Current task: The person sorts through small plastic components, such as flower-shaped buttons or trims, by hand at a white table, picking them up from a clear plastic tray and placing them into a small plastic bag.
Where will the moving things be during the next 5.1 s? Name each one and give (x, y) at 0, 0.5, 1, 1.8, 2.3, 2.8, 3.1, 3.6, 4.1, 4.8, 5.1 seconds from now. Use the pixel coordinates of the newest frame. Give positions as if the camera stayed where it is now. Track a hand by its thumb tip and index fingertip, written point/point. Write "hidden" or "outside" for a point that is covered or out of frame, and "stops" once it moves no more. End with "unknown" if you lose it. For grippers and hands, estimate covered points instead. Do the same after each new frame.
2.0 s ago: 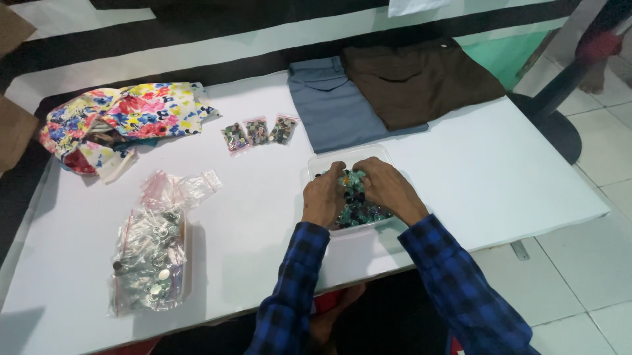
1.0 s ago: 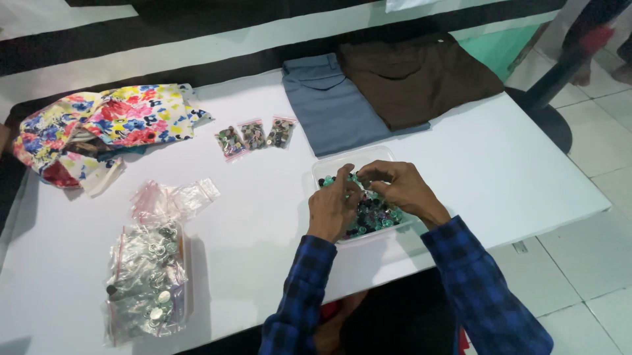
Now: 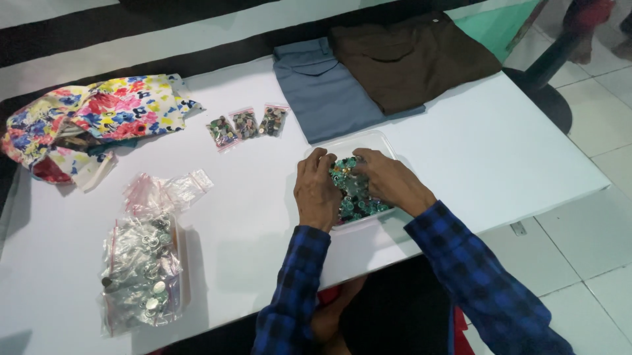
left hand: (325, 176)/(335, 161) (336, 170)/(322, 150) (317, 162)/(324, 151) (325, 172)/(335, 153) (338, 168)/(337, 153) (338, 171)/(339, 159) (336, 164)/(341, 157) stops
right hand: (372, 179)/(351, 167) (346, 181)/(330, 178) (370, 166)/(358, 164) (359, 177)/(355, 172) (350, 161)/(344, 155) (351, 159)/(343, 155) (354, 175)/(346, 165) (356, 158)/(346, 151) (356, 158)/(348, 152) (361, 174)/(354, 169) (352, 163)/(345, 159)

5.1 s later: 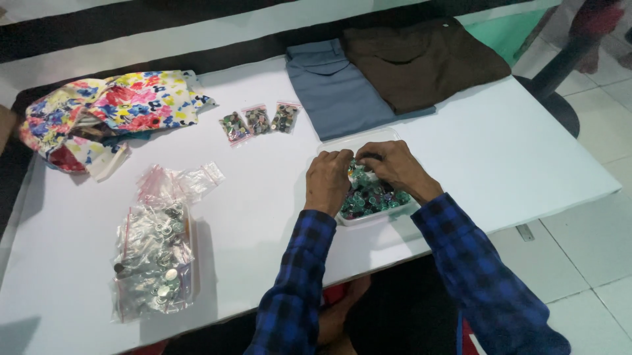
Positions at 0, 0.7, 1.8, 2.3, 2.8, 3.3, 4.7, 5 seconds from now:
small black round button: hidden (295, 167) (276, 207) stops
left hand: (344, 162)/(350, 159) (285, 176)/(286, 170) (264, 214)/(264, 210) (265, 214)/(263, 212) (267, 215)/(261, 208) (269, 218)/(246, 201) (345, 173)/(353, 166) (355, 173)/(354, 162)
right hand: (362, 160)/(355, 156) (292, 171)/(288, 168) (273, 209)/(273, 203) (274, 209)/(274, 203) (273, 211)/(276, 200) (277, 221)/(278, 203) (364, 171)/(363, 165) (363, 164)/(358, 164)

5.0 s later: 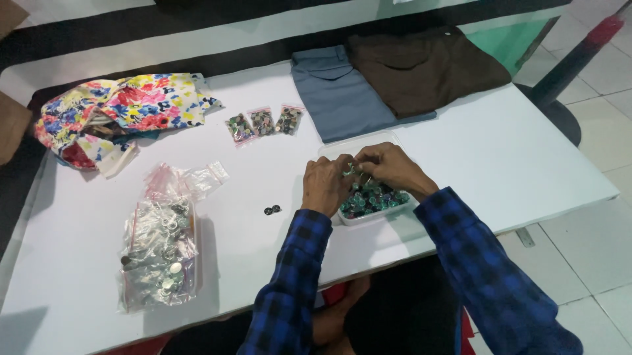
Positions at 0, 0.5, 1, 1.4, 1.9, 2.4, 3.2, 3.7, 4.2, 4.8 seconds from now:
left hand: (352, 177)/(351, 165) (348, 172)/(352, 167) (348, 172)/(350, 172) (347, 172)/(351, 170) (339, 172)/(345, 168) stops
right hand: (359, 168)/(354, 168) (362, 168)/(354, 164) (365, 168)/(359, 167) (362, 166)/(353, 165) (368, 169)/(354, 172) (372, 173)/(360, 176) (376, 170)/(367, 163) (379, 180)/(375, 175) (369, 180)/(365, 173) (364, 188)/(362, 180)

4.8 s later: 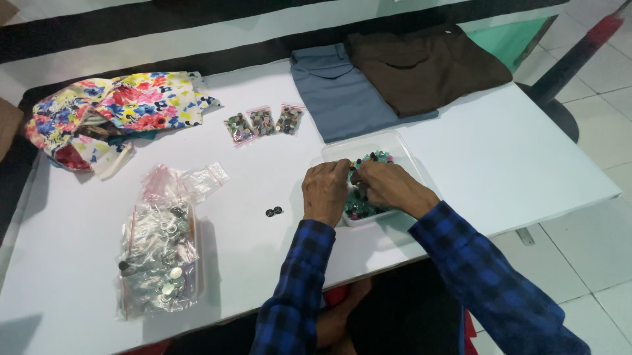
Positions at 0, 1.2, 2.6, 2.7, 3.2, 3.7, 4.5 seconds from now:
left hand: (344, 172)/(346, 169) (343, 176)/(347, 170) (276, 232)/(272, 230) (268, 233)/(265, 232) (266, 227)/(264, 225) (268, 227)/(261, 217) (272, 226)/(265, 214)
right hand: (367, 191)/(365, 183) (362, 186)/(372, 186) (285, 219)/(280, 218) (286, 222)/(281, 219) (283, 220)/(281, 214) stops

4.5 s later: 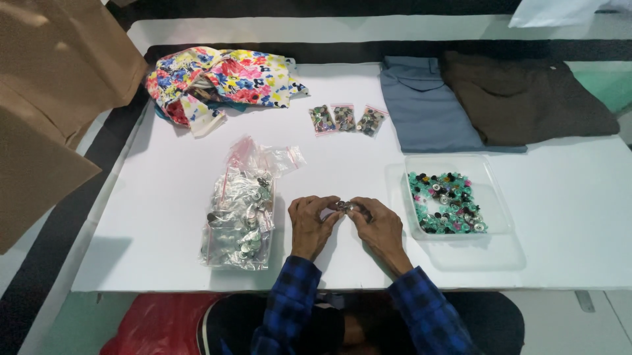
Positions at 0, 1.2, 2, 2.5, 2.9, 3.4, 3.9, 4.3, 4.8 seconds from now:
left hand: (343, 214)/(338, 201) (341, 214)/(338, 202) (341, 219)/(333, 203) (441, 199)/(446, 194) (423, 207)/(430, 195) (425, 202)/(440, 185) (420, 198)/(438, 175) (432, 189)/(445, 179) (427, 190)/(438, 183)
right hand: (351, 213)/(353, 201) (352, 214)/(355, 201) (356, 216)/(359, 201) (475, 193)/(460, 187) (470, 194)/(450, 184) (463, 197)/(462, 191) (447, 193)/(435, 180) (467, 184)/(462, 179) (448, 186)/(449, 182)

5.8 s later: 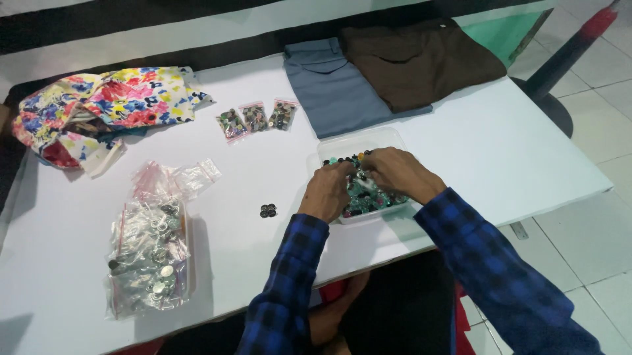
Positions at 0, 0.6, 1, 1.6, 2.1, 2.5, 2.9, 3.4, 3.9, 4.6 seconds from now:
left hand: (343, 182)/(355, 174) (345, 187)/(351, 171) (345, 187)/(351, 171) (355, 180)/(350, 169) stops
right hand: (372, 174)/(370, 171) (361, 174)/(365, 168) (360, 177)/(362, 170) (359, 172)/(351, 170) (361, 148)/(360, 140) (373, 152)/(378, 159) (370, 151)/(370, 147) (363, 172)/(362, 164) (367, 174)/(364, 165) (391, 162)/(385, 164)

